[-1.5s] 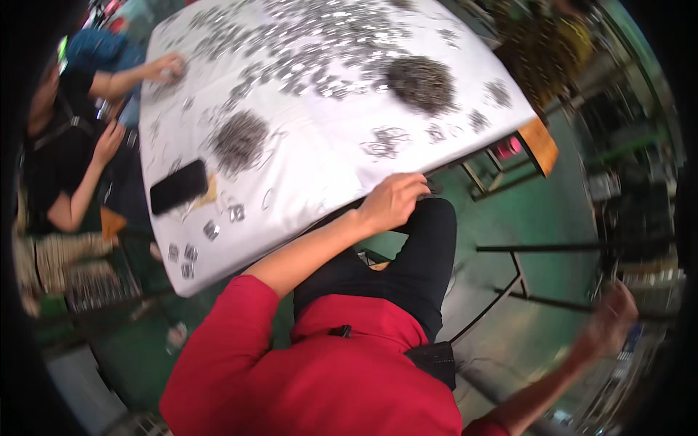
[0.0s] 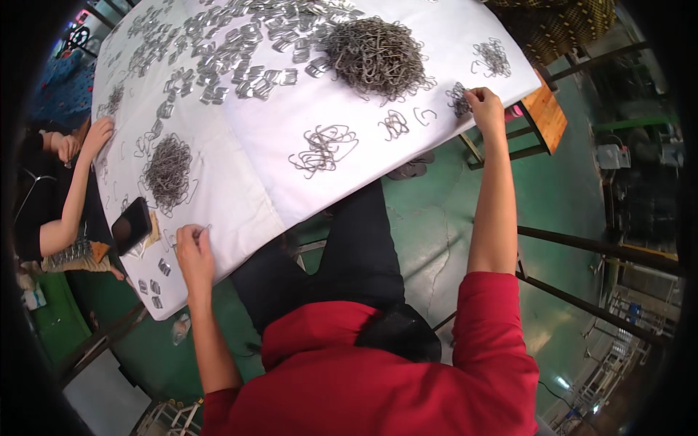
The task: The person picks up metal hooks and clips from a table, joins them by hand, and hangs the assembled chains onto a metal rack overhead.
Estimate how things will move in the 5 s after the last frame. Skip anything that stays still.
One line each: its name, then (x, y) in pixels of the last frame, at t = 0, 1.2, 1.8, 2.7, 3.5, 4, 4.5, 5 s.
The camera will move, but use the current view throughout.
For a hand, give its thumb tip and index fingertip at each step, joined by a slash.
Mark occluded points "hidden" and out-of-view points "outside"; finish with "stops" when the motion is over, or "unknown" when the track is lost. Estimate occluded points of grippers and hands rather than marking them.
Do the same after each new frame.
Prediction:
wire hook: hidden hidden hidden hidden hidden hidden (199, 194) (219, 186)
left hand: (200, 233)/(197, 232) (212, 218)/(216, 210) (215, 242)/(215, 234) (218, 254)/(213, 247) (156, 231)/(153, 232) (153, 230)/(150, 230) (148, 244)/(145, 241) (179, 251)/(174, 246)
right hand: (465, 92)/(470, 94) (412, 121)/(414, 127) (405, 117)/(408, 121) (198, 217)/(186, 224) (166, 219)/(161, 217) (175, 219)/(174, 220) (205, 182)/(202, 182) (226, 184)/(228, 179)

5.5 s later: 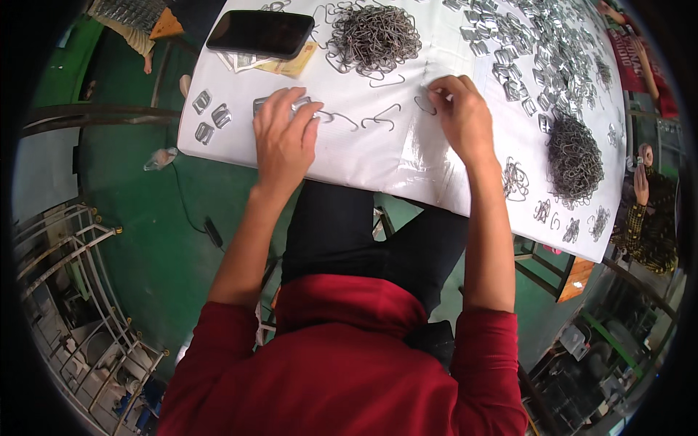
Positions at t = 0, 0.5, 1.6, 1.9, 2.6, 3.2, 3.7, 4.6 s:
square metal clip: (302, 107) (302, 107) (302, 107) (302, 107) hidden hidden (273, 90) hidden
wire hook: (424, 105) (493, 160) hidden hidden hidden hidden hidden hidden
wire hook: (386, 112) (386, 112) (389, 110) (416, 98) (409, 123) stops
left hand: (314, 122)/(317, 105) (317, 122)/(325, 106) (284, 123)/(264, 99) (305, 121)/(297, 98) (307, 114)/(313, 93) (308, 107)/(317, 97) (229, 99)/(206, 86) (258, 97)/(249, 97)
right hand: (434, 94)/(434, 89) (501, 162)/(504, 161) (398, 103)/(400, 98) (427, 106)/(433, 105) (341, 109)/(343, 106) (356, 103)/(358, 100) (267, 115)/(274, 91) (390, 69)/(397, 56)

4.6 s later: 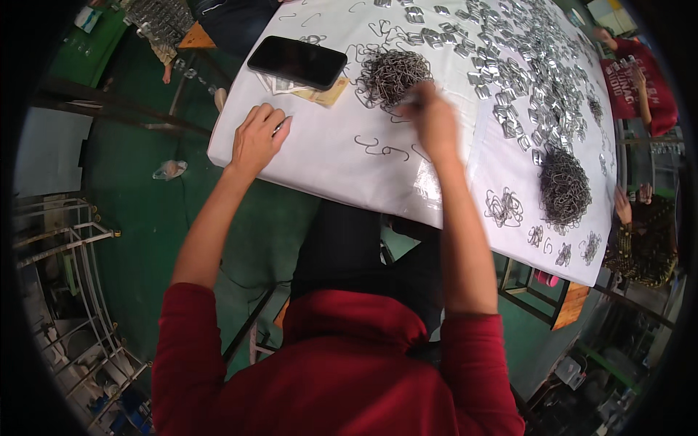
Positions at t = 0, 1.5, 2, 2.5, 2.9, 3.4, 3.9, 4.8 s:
left hand: (288, 120)/(281, 119) (518, 118)/(506, 113) (319, 105)/(334, 111) (264, 108)/(283, 96) (299, 123)/(294, 100) (298, 120)/(295, 102) (296, 123)/(295, 106) (249, 140)/(251, 123)
right hand: (406, 108)/(412, 96) (506, 207)/(517, 202) (440, 169)/(447, 164) (339, 152)/(339, 148) (389, 163)/(396, 152) (540, 243)/(543, 241) (510, 204)/(515, 199) (389, 144)/(389, 146)

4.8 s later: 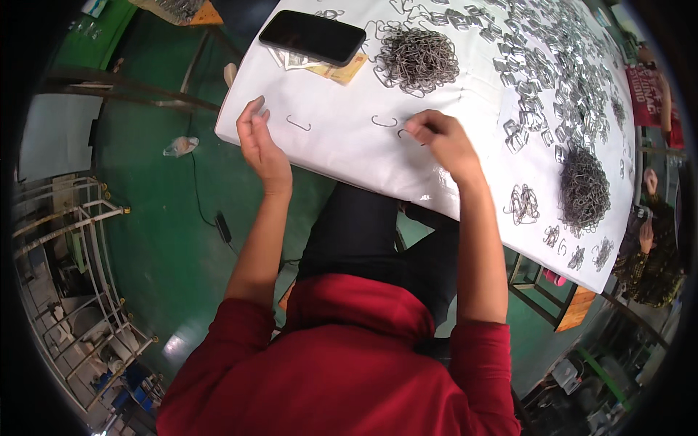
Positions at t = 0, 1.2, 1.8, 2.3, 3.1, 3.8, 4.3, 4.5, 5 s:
tangled pile of wire hooks: (419, 59) (431, 59) (471, 78) (457, 70) (470, 67) (458, 79) stops
wire hook: (408, 133) (446, 139) (438, 138) (440, 140) (442, 144) hidden hidden hidden hidden
wire hook: (384, 122) (384, 122) (384, 122) (384, 122) (384, 122) (429, 146) hidden hidden hidden
chain of metal clips and hooks: hidden hidden hidden hidden hidden hidden (497, 134) (498, 140) (523, 164)
left hand: (258, 117)/(261, 99) (440, 92)/(431, 40) (470, 74)/(467, 51) (454, 56)/(455, 36) (466, 44)/(471, 29) (473, 70)/(486, 56) (496, 143)/(499, 124) (495, 140)/(498, 131) (500, 148)/(502, 137)
right hand: (409, 126)/(409, 128) (448, 148)/(454, 146) (443, 150)/(448, 146) (455, 148)/(456, 144) (460, 151)/(462, 148) (432, 143)/(434, 140) (525, 206)/(524, 200) (528, 180)/(522, 177) (541, 164)/(534, 161)

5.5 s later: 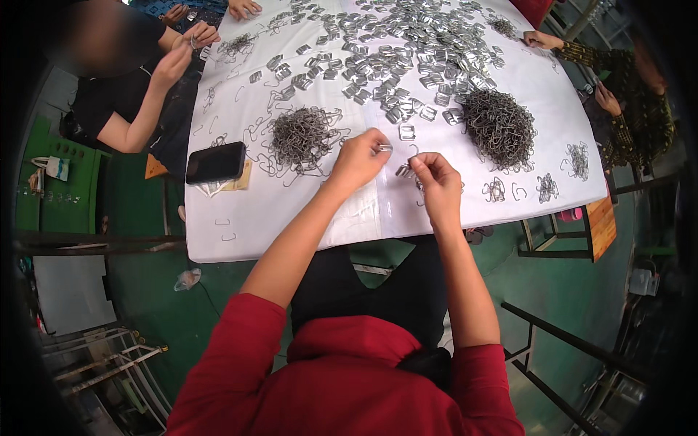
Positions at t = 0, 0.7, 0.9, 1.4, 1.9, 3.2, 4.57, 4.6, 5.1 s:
chain of metal clips and hooks: (406, 170) (369, 146) (356, 142) (361, 151) (422, 137) (279, 126) (422, 139) (425, 145) (454, 256)
left hand: (387, 153)/(384, 145) (295, 131)/(294, 125) (280, 139)/(280, 135) (353, 148)/(349, 145) (400, 134)/(394, 123) (284, 101)/(297, 78) (392, 93)/(392, 79) (395, 99)/(396, 83) (407, 156)/(411, 134)
right hand: (414, 158)/(412, 161) (364, 142)/(368, 138) (357, 143)/(363, 140) (375, 136)/(374, 138) (440, 118)/(438, 116) (345, 175)/(348, 171) (459, 127)/(457, 120) (463, 134)/(461, 126) (468, 265)/(471, 262)

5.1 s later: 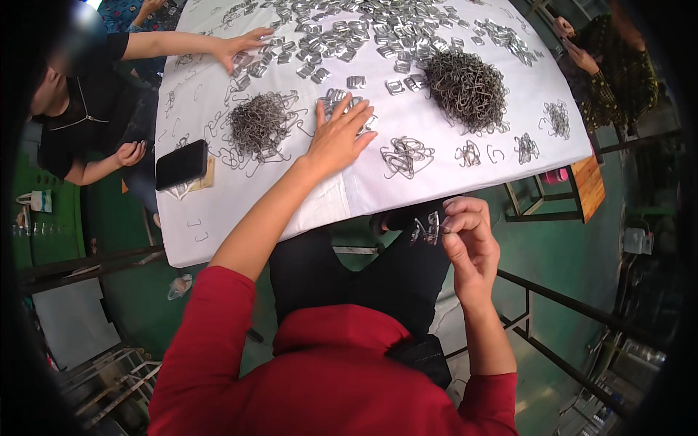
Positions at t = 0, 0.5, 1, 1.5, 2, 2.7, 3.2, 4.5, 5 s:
chain of metal clips and hooks: (428, 228) (392, 244) (364, 238) (354, 239) (338, 239) (344, 248) (358, 242) (357, 236) (350, 235)
left hand: (373, 129)/(374, 106) (394, 108)/(396, 96) (354, 235)/(369, 214) (345, 237)/(356, 214) (337, 247)/(344, 226) (343, 257)/(351, 237) (351, 251)/(355, 232) (346, 231)/(351, 221) (339, 238)/(343, 230)
right hand: (444, 236)/(447, 233) (397, 254)/(402, 249) (371, 248)/(375, 243) (366, 245)/(369, 240) (295, 150)/(303, 144) (303, 164)/(305, 160) (367, 241)/(368, 238) (369, 241)/(377, 232) (331, 139)/(334, 136)

